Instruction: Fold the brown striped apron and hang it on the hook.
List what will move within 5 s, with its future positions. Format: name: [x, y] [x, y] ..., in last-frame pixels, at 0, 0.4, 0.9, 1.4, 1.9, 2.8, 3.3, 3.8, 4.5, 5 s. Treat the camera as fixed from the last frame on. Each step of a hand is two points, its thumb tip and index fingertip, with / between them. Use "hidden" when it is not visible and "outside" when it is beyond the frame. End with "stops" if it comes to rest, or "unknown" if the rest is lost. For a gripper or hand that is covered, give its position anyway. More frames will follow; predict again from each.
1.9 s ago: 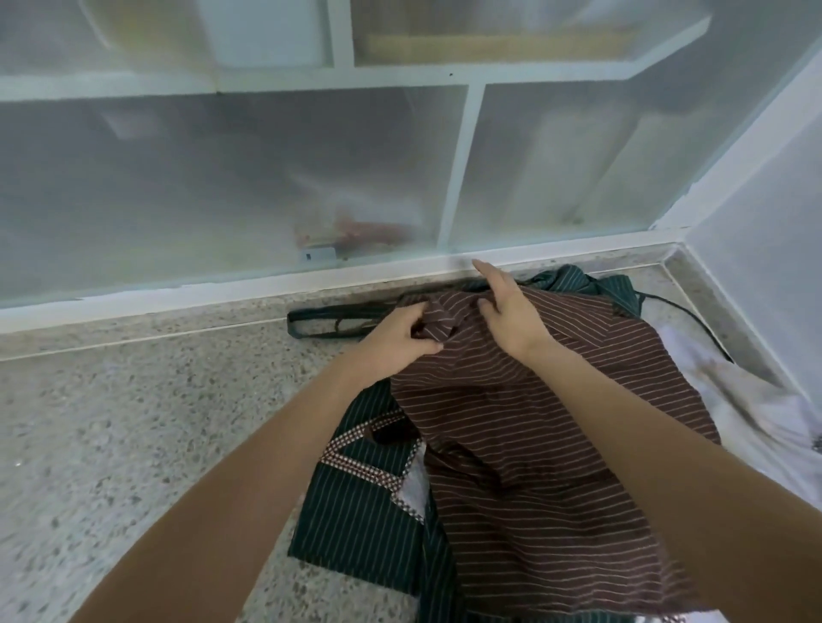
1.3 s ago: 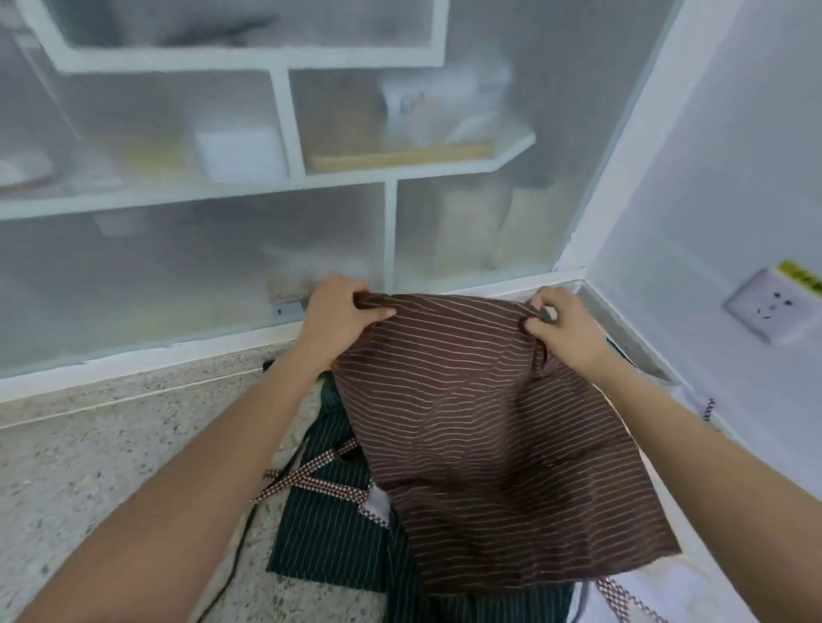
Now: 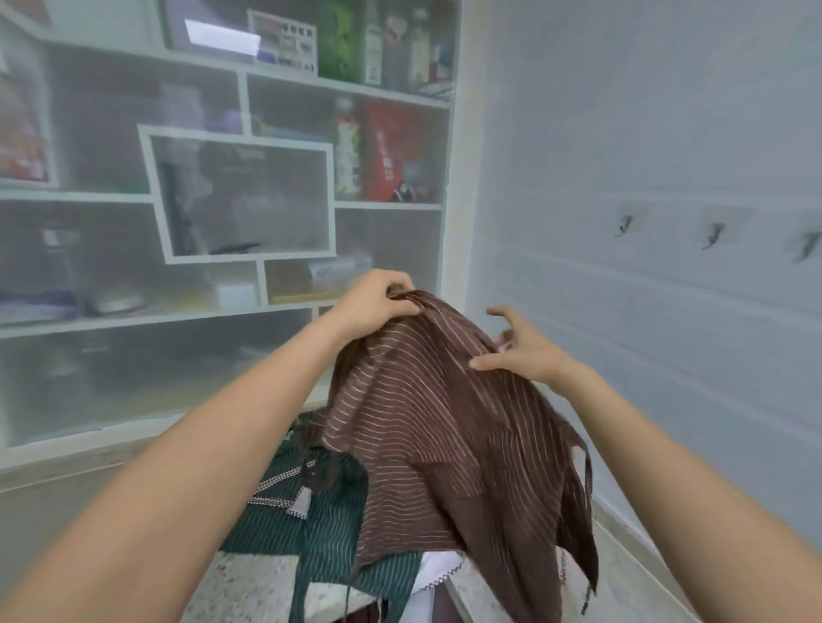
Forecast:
brown striped apron: [462, 443] [489, 475] [491, 481] [472, 474] [397, 485] [144, 540] [110, 532] [138, 588] [121, 583] [94, 588]
left hand: [422, 307]/[415, 308] [402, 318]/[395, 313] [440, 317]/[417, 378] [406, 329]/[434, 307] [309, 326]/[345, 280] [29, 396]/[60, 325] [44, 434]/[69, 387] [115, 551]/[118, 501] outside/[21, 555] outside
right hand: [466, 365]/[482, 315] [493, 330]/[489, 337] [521, 307]/[499, 305] [559, 331]/[542, 297] [488, 331]/[490, 334] [197, 399]/[206, 332] [175, 427]/[174, 374] [156, 523]/[184, 478] [118, 540]/[137, 501] [81, 586]/[107, 525]

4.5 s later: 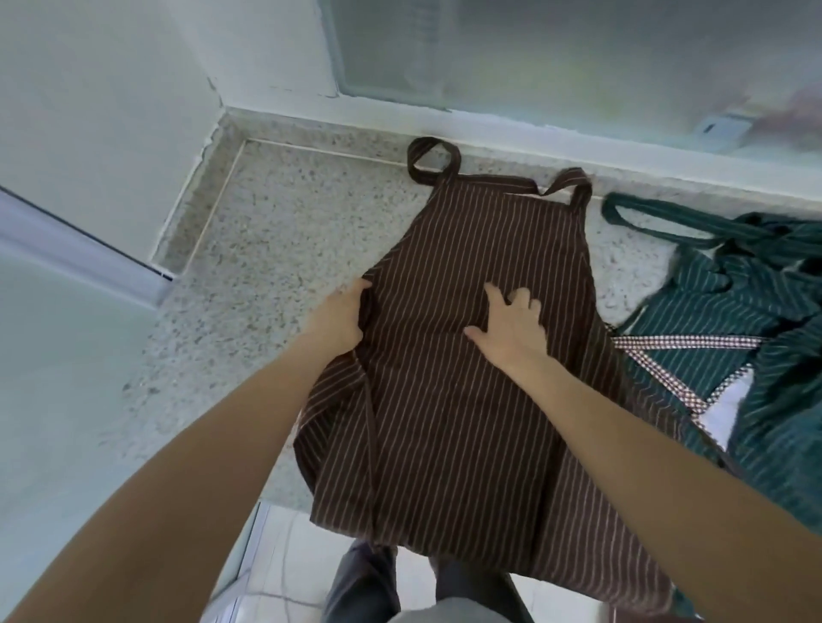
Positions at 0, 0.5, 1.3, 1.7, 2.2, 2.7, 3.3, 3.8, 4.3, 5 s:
brown striped apron: [469, 392] [446, 393] [444, 413] [443, 413] [448, 419] [447, 430] [458, 430] [446, 436] [428, 434] [445, 412]
left hand: [354, 328]/[366, 282] [295, 317]/[298, 299] [285, 344]/[294, 343] [279, 361]/[266, 323] [327, 473]/[347, 387] [319, 476]/[281, 411] [268, 468]/[225, 420] [222, 447]/[219, 420] [318, 489]/[326, 433] [460, 536]/[501, 430]
right hand: [466, 328]/[489, 275] [428, 367]/[454, 296] [388, 444]/[461, 375] [419, 472]/[467, 381] [424, 489]/[460, 404] [378, 539]/[412, 426] [378, 548]/[413, 428] [382, 541]/[419, 428] [389, 508]/[425, 443] [623, 552]/[660, 527]

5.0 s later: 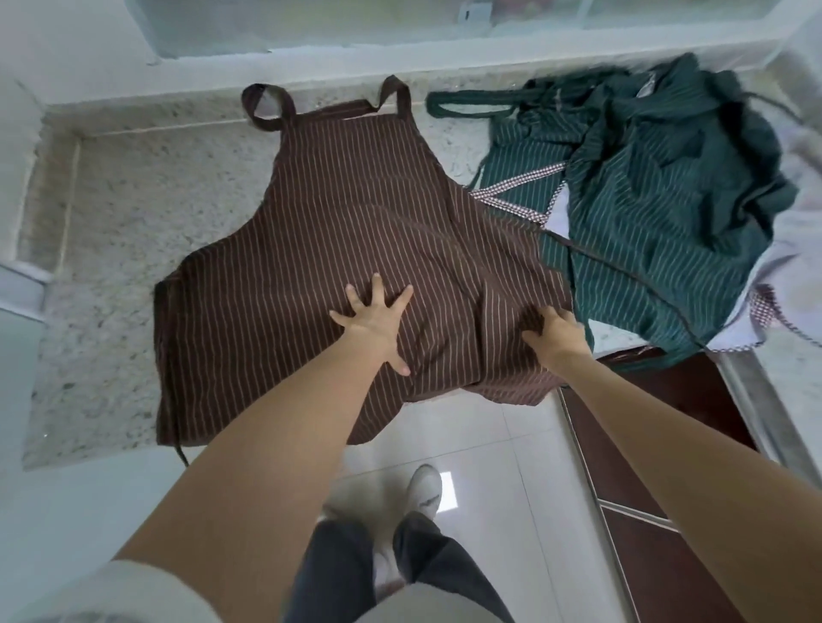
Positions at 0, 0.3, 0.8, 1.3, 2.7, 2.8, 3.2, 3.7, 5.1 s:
brown striped apron: [360, 289] [366, 282] [371, 286] [379, 288] [298, 312] [275, 311] [256, 306] [239, 310] [264, 318]
left hand: [407, 373]/[409, 284] [406, 373]/[411, 282] [432, 338]/[410, 281] [428, 335]/[431, 243] [160, 288]/[157, 288] [163, 289]/[144, 287] [189, 299]/[162, 282] [159, 271]/[174, 287] [252, 394]/[250, 300]
right hand: [526, 330]/[545, 305] [513, 356]/[545, 292] [534, 307]/[559, 285] [522, 245]/[548, 234] [247, 259]/[248, 253] [218, 266]/[216, 264] [179, 282]/[196, 275] [164, 294]/[148, 288] [319, 389]/[335, 325]

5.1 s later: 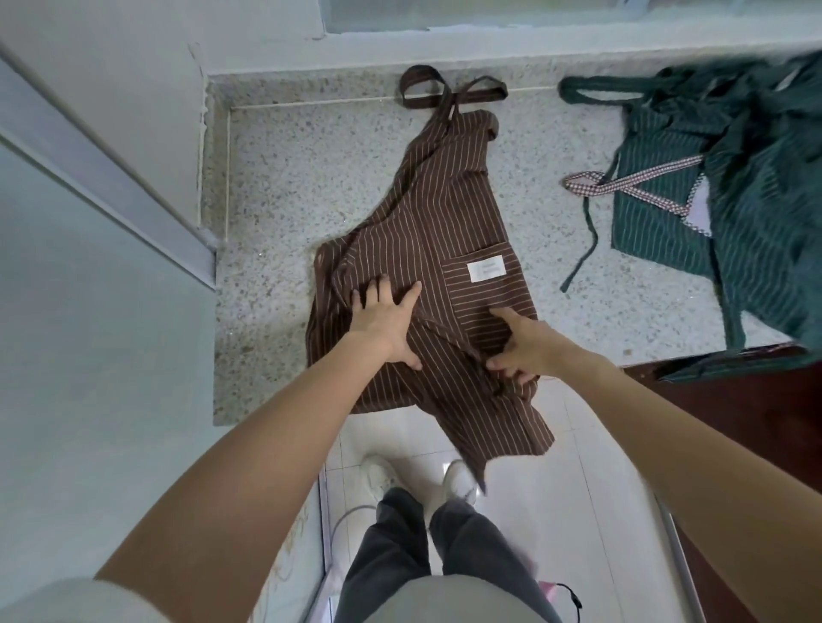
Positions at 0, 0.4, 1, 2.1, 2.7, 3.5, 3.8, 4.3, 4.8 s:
brown striped apron: [430, 295] [430, 303] [431, 308] [434, 307] [427, 304] [428, 297] [426, 297] [427, 289] [446, 268]
left hand: [420, 367]/[414, 277] [386, 342]/[329, 329] [349, 351]/[337, 331] [335, 353]/[319, 346] [334, 317]/[326, 316] [322, 313]/[311, 315] [316, 313]/[311, 323] [367, 277]/[360, 255] [419, 144]/[426, 164]
right hand: [489, 366]/[493, 306] [520, 342]/[539, 309] [528, 331]/[520, 336] [520, 348]/[503, 284] [467, 357]/[472, 292] [517, 297]/[531, 290] [505, 302]/[532, 278] [466, 273]/[475, 240] [498, 132]/[506, 134]

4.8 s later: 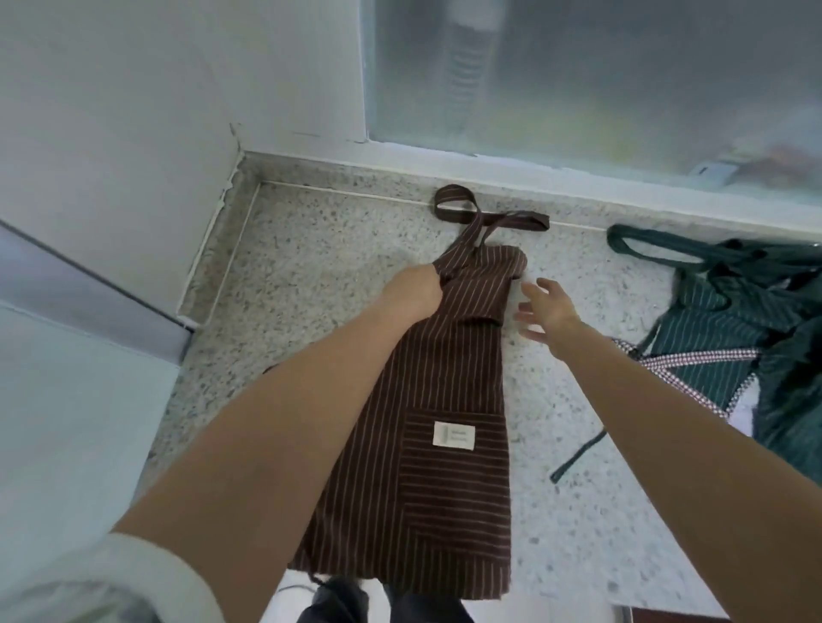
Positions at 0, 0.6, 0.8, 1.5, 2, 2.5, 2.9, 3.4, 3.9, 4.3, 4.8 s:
brown striped apron: [424, 424] [433, 410] [431, 408] [432, 396] [433, 397] [406, 417] [393, 430] [387, 443] [383, 450] [382, 458] [390, 447]
left hand: [432, 276]/[434, 298] [439, 261]/[435, 262] [442, 243]/[443, 256] [445, 222]/[439, 215] [442, 212]/[436, 195] [393, 333]/[397, 300] [310, 476]/[294, 442] [251, 552]/[239, 560] [258, 585]/[236, 593] [259, 603]/[260, 577] [272, 557]/[264, 569]
right hand: [522, 282]/[534, 279] [497, 233]/[507, 221] [489, 249]/[491, 220] [508, 216]/[518, 200] [493, 227]/[501, 206] [439, 328]/[442, 286] [393, 472]/[411, 415] [375, 585]/[399, 489] [377, 583]/[397, 493] [360, 580]/[398, 494] [494, 596]/[533, 599]

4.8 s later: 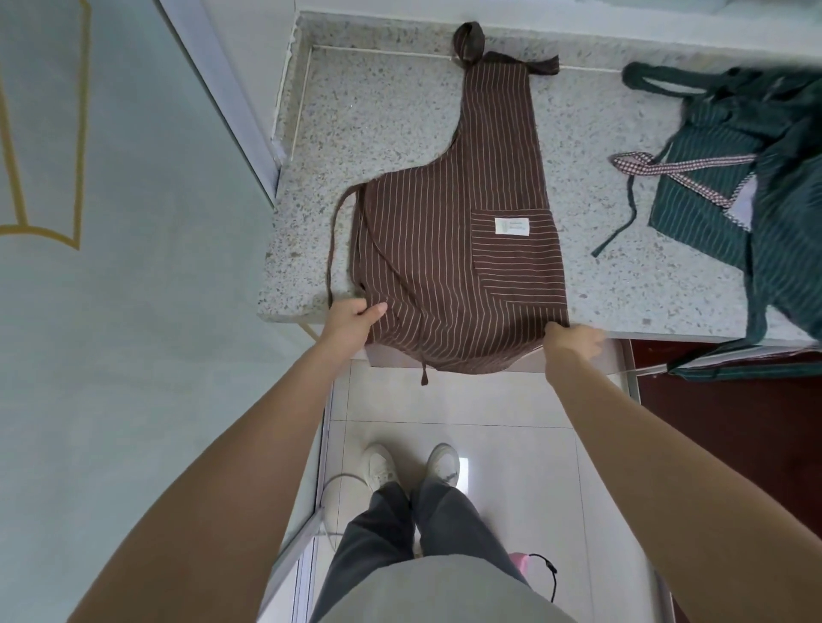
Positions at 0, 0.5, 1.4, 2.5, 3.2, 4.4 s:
brown striped apron: [462, 231] [466, 232] [463, 245] [465, 248] [464, 246] [505, 202]
left hand: [384, 304]/[379, 314] [384, 277]/[384, 284] [367, 314]/[354, 307] [390, 314]/[382, 312] [408, 375]/[390, 358] [394, 192]/[407, 154]
right hand: [556, 331]/[585, 336] [540, 334]/[544, 326] [557, 318]/[552, 311] [548, 329]/[543, 327] [544, 326]/[534, 335] [608, 210]/[594, 187]

